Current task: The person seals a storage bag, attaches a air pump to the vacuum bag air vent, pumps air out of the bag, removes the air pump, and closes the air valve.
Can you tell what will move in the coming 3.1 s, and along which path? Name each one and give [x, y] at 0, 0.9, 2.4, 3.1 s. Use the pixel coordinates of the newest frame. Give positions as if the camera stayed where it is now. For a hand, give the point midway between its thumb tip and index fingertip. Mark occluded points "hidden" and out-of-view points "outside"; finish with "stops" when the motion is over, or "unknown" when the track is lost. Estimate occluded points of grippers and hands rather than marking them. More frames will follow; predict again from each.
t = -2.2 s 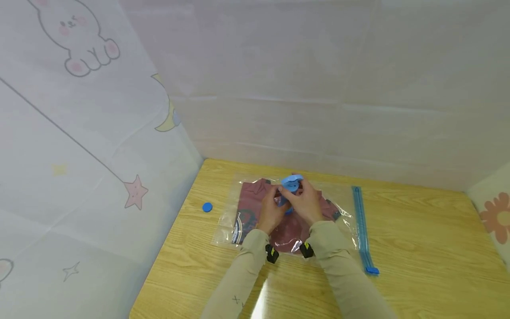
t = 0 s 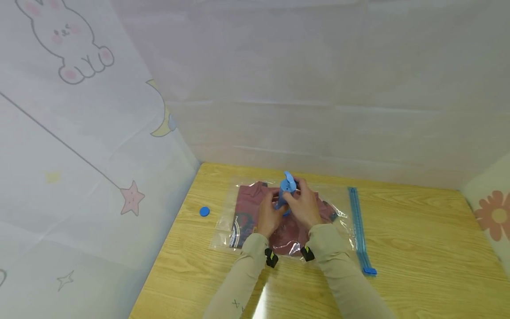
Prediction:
blue hand air pump: [285, 195] [286, 195] [313, 239] [357, 242]
left hand: [290, 197] [291, 196] [316, 237] [275, 228]
right hand: [294, 184] [294, 183] [317, 233] [365, 237]

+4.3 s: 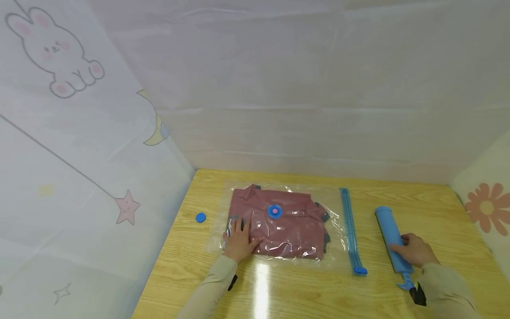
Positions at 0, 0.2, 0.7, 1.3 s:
right hand: [404, 242] [404, 241] [404, 233] [351, 228]

